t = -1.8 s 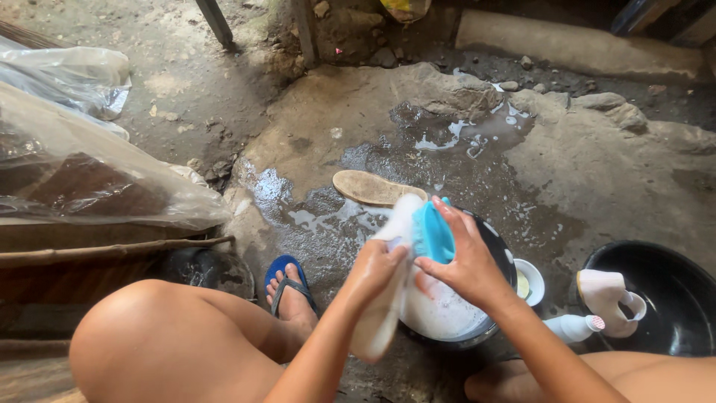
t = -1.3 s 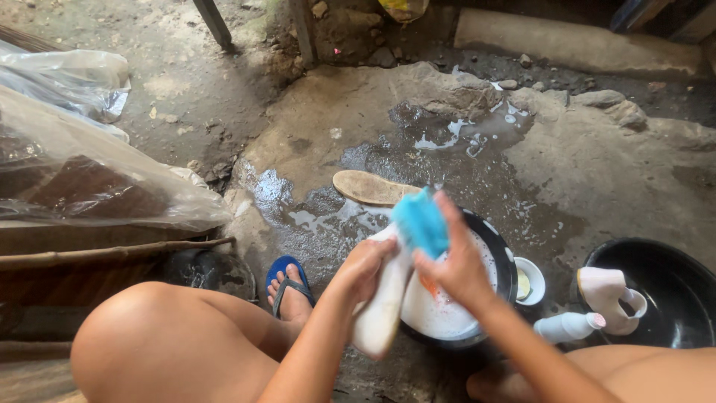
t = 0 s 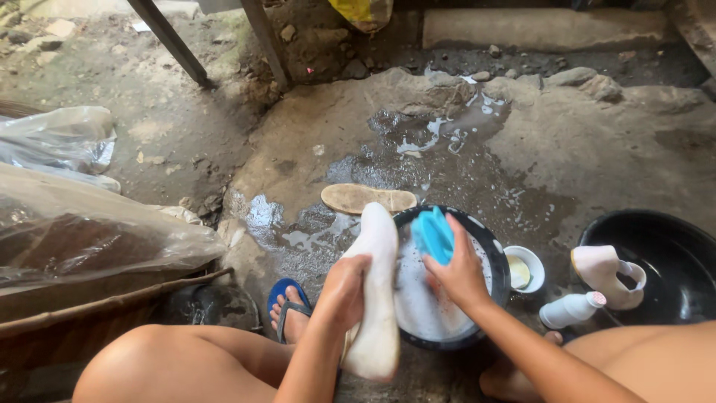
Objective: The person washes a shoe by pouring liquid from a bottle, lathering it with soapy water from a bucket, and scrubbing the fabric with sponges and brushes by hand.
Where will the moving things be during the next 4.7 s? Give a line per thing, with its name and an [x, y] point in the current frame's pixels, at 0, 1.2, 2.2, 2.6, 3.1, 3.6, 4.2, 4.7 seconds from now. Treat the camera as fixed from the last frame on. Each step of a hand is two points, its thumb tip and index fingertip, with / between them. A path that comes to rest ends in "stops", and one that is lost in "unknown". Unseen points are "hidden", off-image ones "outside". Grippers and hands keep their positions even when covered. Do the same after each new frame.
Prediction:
white slip-on shoe: [375, 289] [359, 271] [357, 268] [364, 266] [365, 265] [366, 263] [357, 265] [356, 263]
blue scrub brush: [433, 235] [438, 249] stops
white bottle with pink cap: [571, 310] [549, 244] [468, 254] [407, 245] [387, 242] [384, 233] [521, 199] [534, 295]
left hand: [371, 262]/[382, 263] [366, 260]/[363, 241] [341, 245]/[354, 239] [344, 241]/[361, 237] [343, 239]/[361, 235] [346, 238]/[363, 235] [345, 241]/[357, 235] [370, 264]/[358, 246]
right hand: [422, 258]/[447, 215] [580, 251]/[581, 229] [467, 276]/[470, 239] [446, 238]/[416, 220] [424, 228]/[396, 220] [412, 216]/[395, 216] [504, 221]/[522, 180] [517, 298]/[540, 292]

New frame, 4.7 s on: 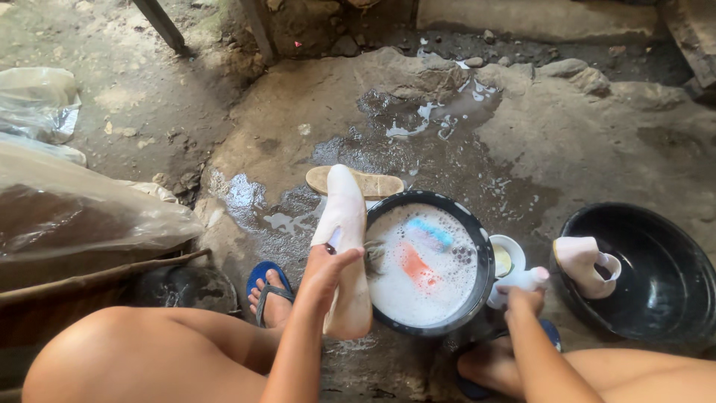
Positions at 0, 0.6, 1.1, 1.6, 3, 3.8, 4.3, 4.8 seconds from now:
white slip-on shoe: [343, 249] [343, 249] [341, 250] [344, 251] [360, 243] [359, 245] [368, 240] [370, 239]
blue scrub brush: [428, 235] [428, 235] [428, 235] [424, 240] [382, 201] [396, 203] [370, 249] [363, 282]
white bottle with pink cap: [517, 287] [500, 274] hidden hidden hidden hidden hidden hidden
left hand: [358, 250]/[347, 231] [331, 230]/[346, 234] [333, 229]/[347, 237] [343, 234]/[350, 243] [379, 256]/[382, 246] [362, 277]/[348, 277] [366, 276]/[349, 243] [358, 274]/[346, 241]
right hand: [501, 288]/[523, 283] [494, 299]/[516, 281] [510, 235]/[516, 219] [422, 259]/[442, 239] [384, 219]/[397, 191] [399, 210]/[404, 187] [374, 273]/[366, 250] [378, 294]/[364, 276]

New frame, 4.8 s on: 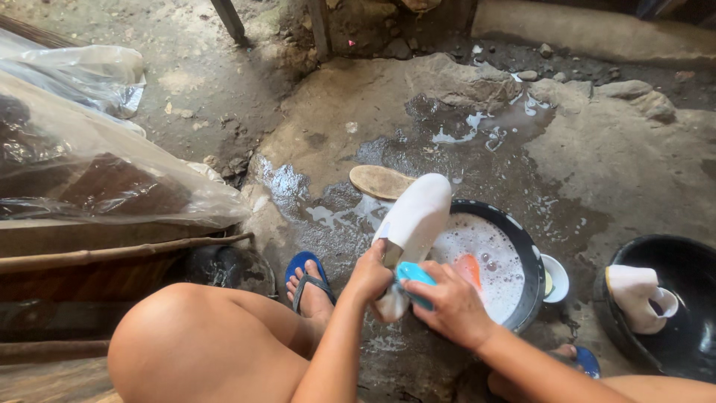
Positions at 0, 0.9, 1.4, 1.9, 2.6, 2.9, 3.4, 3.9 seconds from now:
blue scrub brush: [415, 281] [487, 275] stops
orange scrub brush: [469, 272] hidden hidden [457, 289] [419, 237] [407, 268] [418, 230] [407, 266]
left hand: [395, 273]/[385, 239] [397, 276]/[382, 239] [393, 271]/[393, 222] [395, 273]/[377, 219] [394, 276]/[386, 221] stops
right hand: [418, 296]/[407, 276] [439, 265]/[438, 235] [433, 236]/[416, 225] [438, 275]/[452, 254] [422, 267]/[403, 245] [412, 281]/[403, 260] [417, 262]/[404, 242] [417, 277]/[403, 256]

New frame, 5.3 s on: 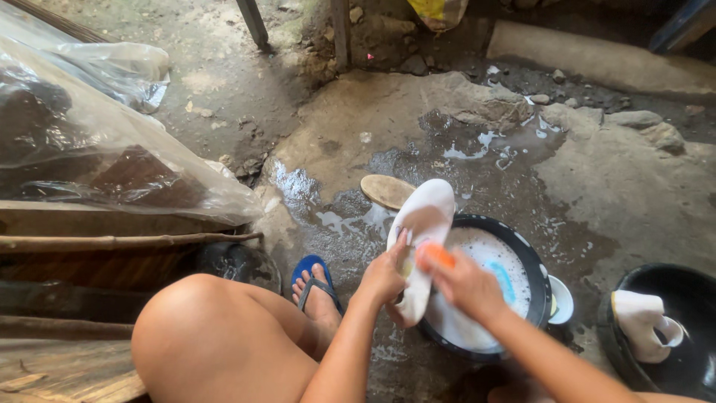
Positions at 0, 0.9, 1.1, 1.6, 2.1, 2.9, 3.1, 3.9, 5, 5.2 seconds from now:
orange scrub brush: [436, 257] [429, 272] stops
left hand: [407, 281]/[404, 229] [421, 264]/[398, 228] [436, 278]/[400, 227] [431, 278]/[399, 227] [435, 279]/[401, 227] stops
right hand: [434, 284]/[420, 261] [436, 255]/[434, 246] [433, 243]/[430, 240] [431, 251]/[433, 252] [438, 243]/[434, 241] [457, 261]/[457, 263] [450, 244]/[450, 247] [449, 250]/[453, 251] [431, 235]/[427, 237] [436, 264]/[436, 255]

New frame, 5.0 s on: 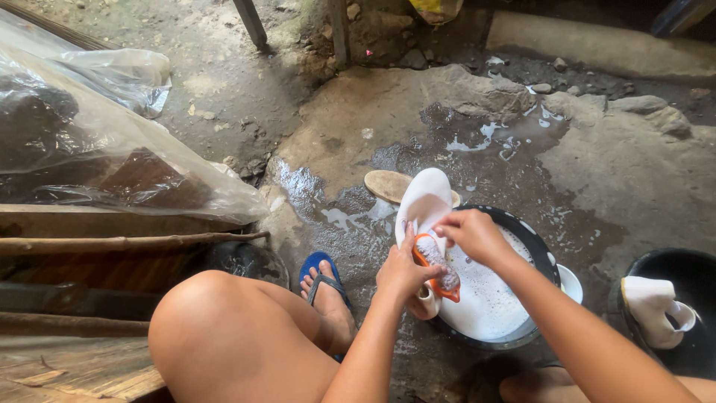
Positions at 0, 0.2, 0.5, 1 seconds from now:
right hand: [436, 228]/[433, 230] [442, 256]/[442, 248] [438, 248]/[438, 253] [437, 256]/[444, 252]

